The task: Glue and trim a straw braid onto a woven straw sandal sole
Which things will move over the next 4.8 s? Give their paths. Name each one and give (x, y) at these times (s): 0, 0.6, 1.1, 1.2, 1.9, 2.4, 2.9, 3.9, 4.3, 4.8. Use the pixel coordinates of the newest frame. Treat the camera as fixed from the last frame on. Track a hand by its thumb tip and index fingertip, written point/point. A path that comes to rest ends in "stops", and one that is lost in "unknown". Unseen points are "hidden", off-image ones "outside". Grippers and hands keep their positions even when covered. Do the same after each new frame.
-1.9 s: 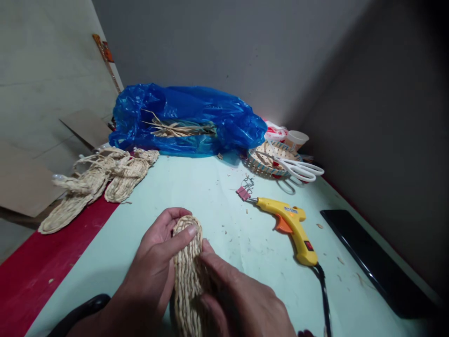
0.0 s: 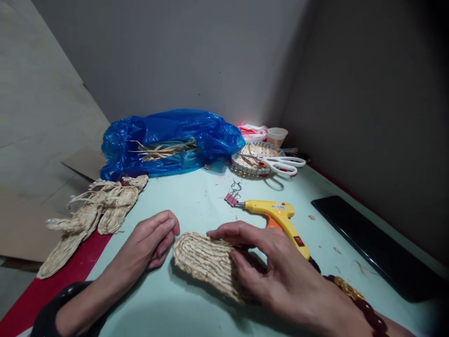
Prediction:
woven straw sandal sole: (215, 268) (214, 271) (215, 272) (215, 272) (210, 276) (213, 289) (208, 292) (214, 295) (212, 297) (217, 274)
left hand: (184, 218)/(177, 237) (183, 227)/(180, 244) (184, 228)/(184, 234) (181, 225)/(182, 233) (187, 230)/(176, 248) (196, 238)/(197, 256) (200, 239)/(199, 254) (209, 245)/(204, 264) (170, 212)/(186, 215) (201, 240)/(203, 243)
right hand: (236, 258)/(211, 240) (233, 260)/(209, 246) (236, 262)/(210, 247) (235, 262)/(210, 246) (231, 263)/(207, 250) (228, 268)/(204, 257) (225, 299)/(202, 278) (211, 267)/(215, 294) (219, 272)/(243, 299) (222, 253)/(224, 279)

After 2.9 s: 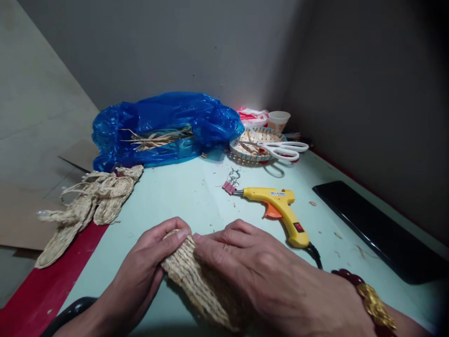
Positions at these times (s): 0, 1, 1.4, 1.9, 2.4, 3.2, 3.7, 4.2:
woven straw sandal sole: (201, 280) (208, 283) (206, 285) (211, 262) (212, 271) (203, 228) (212, 245) (213, 223)
left hand: (193, 227)/(193, 242) (203, 233)/(199, 251) (161, 200)/(179, 203) (195, 228)/(197, 231) (190, 226)/(193, 244) (173, 209)/(173, 214) (148, 191)/(152, 202) unknown
right hand: (220, 286)/(196, 265) (206, 255)/(210, 280) (215, 259)/(238, 285) (217, 241)/(220, 266) (215, 247)/(221, 273) (233, 212)/(229, 193) (235, 207)/(221, 202) (265, 163)/(254, 154)

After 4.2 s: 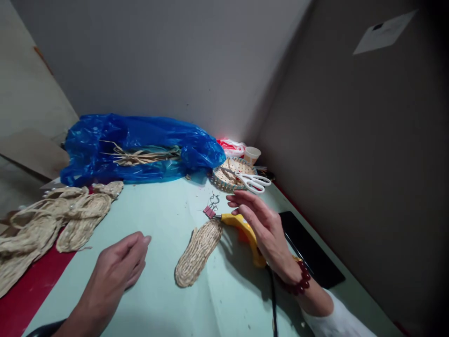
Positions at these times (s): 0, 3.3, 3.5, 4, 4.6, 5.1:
woven straw sandal sole: (199, 253) (206, 255) (203, 253) (194, 245) (197, 264) (196, 266)
right hand: (242, 204)/(234, 194) (229, 235)/(215, 231) (222, 241)/(213, 235) (217, 245)/(212, 247) (212, 264)/(218, 264) (213, 264)/(219, 266)

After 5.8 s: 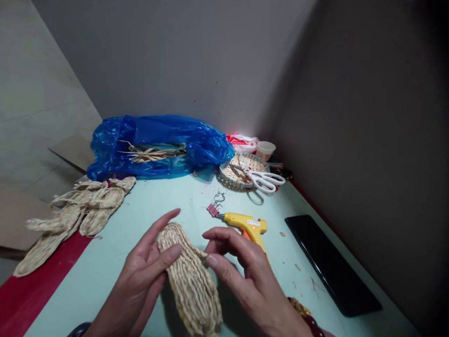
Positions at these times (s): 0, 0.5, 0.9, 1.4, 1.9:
woven straw sandal sole: (190, 277) (183, 288) (187, 296) (169, 288) (150, 274)
left hand: (185, 238)/(174, 210) (189, 248)/(191, 232) (200, 257)/(197, 246) (181, 250)/(179, 229) (154, 236)/(154, 214)
right hand: (208, 257)/(202, 247) (217, 266)/(192, 262) (212, 261)/(198, 262) (233, 227)/(230, 224) (257, 231)/(268, 241)

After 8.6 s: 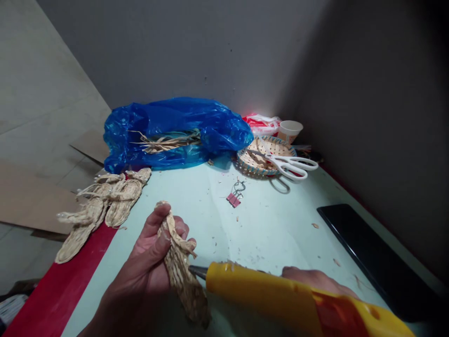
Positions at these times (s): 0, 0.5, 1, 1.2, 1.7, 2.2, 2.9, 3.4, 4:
woven straw sandal sole: (182, 272) (183, 268) (182, 266) (175, 275) (184, 281) (190, 277) (194, 276) (194, 279) (191, 276)
yellow hot glue gun: hidden hidden (302, 279) (296, 213) (271, 221) stops
left hand: (179, 235)/(166, 208) (180, 232)/(165, 207) (176, 231)/(163, 207) (174, 229)/(168, 207) (195, 241)/(182, 220) (201, 246)/(192, 227) (204, 242)/(199, 227) (204, 244)/(198, 229) (210, 244)/(197, 226)

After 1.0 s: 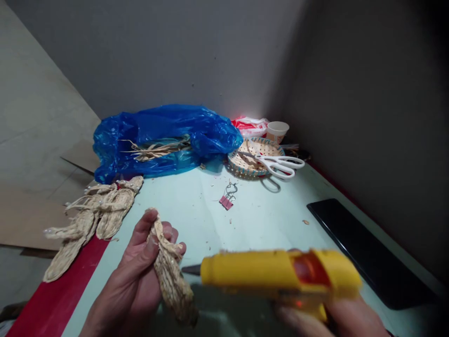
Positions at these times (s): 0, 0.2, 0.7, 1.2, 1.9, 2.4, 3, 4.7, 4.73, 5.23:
woven straw sandal sole: (172, 273) (165, 283) (173, 289) (178, 284) (185, 282) (183, 286) (183, 283) (233, 261) (233, 260) (242, 258)
yellow hot glue gun: (291, 276) (285, 212) (264, 221) stops
left hand: (164, 238)/(152, 215) (163, 236)/(158, 214) (182, 247)/(171, 227) (189, 251)/(181, 233) (193, 247)/(190, 232) (194, 249)/(189, 234) (200, 249)/(189, 232) (237, 232)/(229, 238) (235, 232)/(229, 241) (240, 244)/(240, 243)
right hand: (282, 297)/(273, 299) (281, 235)/(281, 259) (270, 230)/(292, 249) (216, 295)/(197, 279) (220, 300)/(212, 312) (222, 300)/(200, 288) (208, 301)/(196, 294) (241, 252)/(240, 213) (241, 251)/(239, 214) (246, 250)/(247, 233)

